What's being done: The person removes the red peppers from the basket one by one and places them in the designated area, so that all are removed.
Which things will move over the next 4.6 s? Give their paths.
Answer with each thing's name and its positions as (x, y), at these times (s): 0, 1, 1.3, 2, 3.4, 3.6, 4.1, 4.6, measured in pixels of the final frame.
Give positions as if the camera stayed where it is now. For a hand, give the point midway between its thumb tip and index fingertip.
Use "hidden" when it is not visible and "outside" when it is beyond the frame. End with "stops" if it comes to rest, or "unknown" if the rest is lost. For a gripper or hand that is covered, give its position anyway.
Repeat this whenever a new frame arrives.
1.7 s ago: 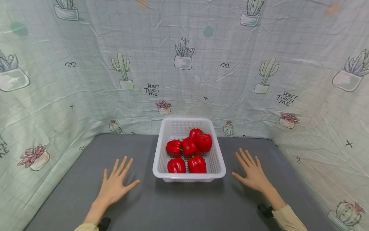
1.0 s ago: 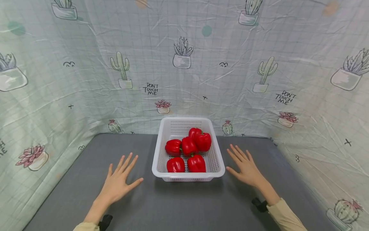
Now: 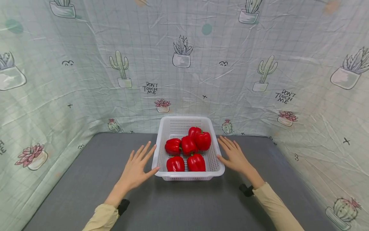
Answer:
red bell pepper: (204, 141) (204, 141) (204, 141) (204, 141) (203, 140) (204, 139) (207, 140) (215, 138)
left hand: (156, 158) (162, 160) stops
right hand: (217, 148) (209, 133) (207, 132) (201, 135) (200, 140) (201, 140) (204, 141) (211, 139)

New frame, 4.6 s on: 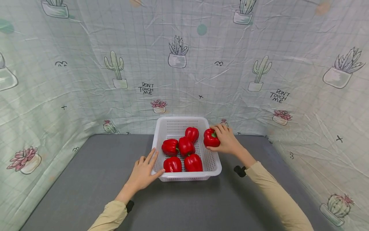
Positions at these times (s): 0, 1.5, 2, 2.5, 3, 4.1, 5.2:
red bell pepper: (212, 138) (230, 139) (230, 138) (229, 140) stops
right hand: (208, 139) (228, 138) (228, 137) (227, 138) (225, 139) (225, 140) (222, 145)

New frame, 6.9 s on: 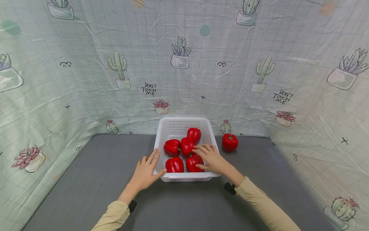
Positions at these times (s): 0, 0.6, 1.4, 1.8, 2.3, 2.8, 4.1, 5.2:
red bell pepper: (195, 164) (195, 164) (196, 164) (196, 164) (195, 163) (198, 161) (211, 157) (230, 154)
right hand: (194, 160) (191, 162) (192, 164) (192, 165) (192, 165) (195, 163) (207, 155) (227, 152)

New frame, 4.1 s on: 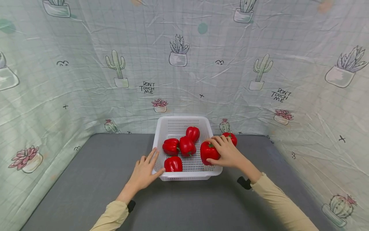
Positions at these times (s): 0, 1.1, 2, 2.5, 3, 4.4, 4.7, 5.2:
red bell pepper: (210, 153) (229, 149) (241, 146) (246, 144) (248, 143) (243, 142) stops
right hand: (206, 152) (226, 148) (239, 147) (243, 144) (247, 141) (243, 141) stops

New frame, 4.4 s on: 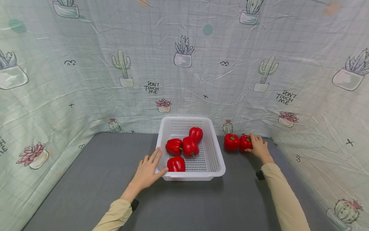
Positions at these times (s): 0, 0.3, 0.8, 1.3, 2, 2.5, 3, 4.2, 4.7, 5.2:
right hand: (246, 143) (246, 142) (246, 142) (248, 142) (245, 143) (237, 143) (222, 149) (196, 157) (184, 151) (175, 153)

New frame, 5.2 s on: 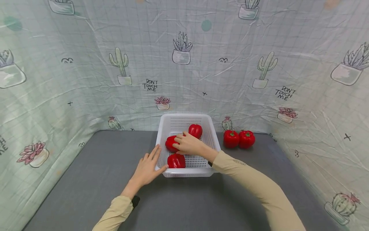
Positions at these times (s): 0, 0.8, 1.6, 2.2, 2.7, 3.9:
red bell pepper: (176, 162) (176, 162) (177, 160) (177, 159) (178, 160) (184, 158)
right hand: (175, 151) (172, 161) (174, 161) (174, 163) (174, 162) (180, 160)

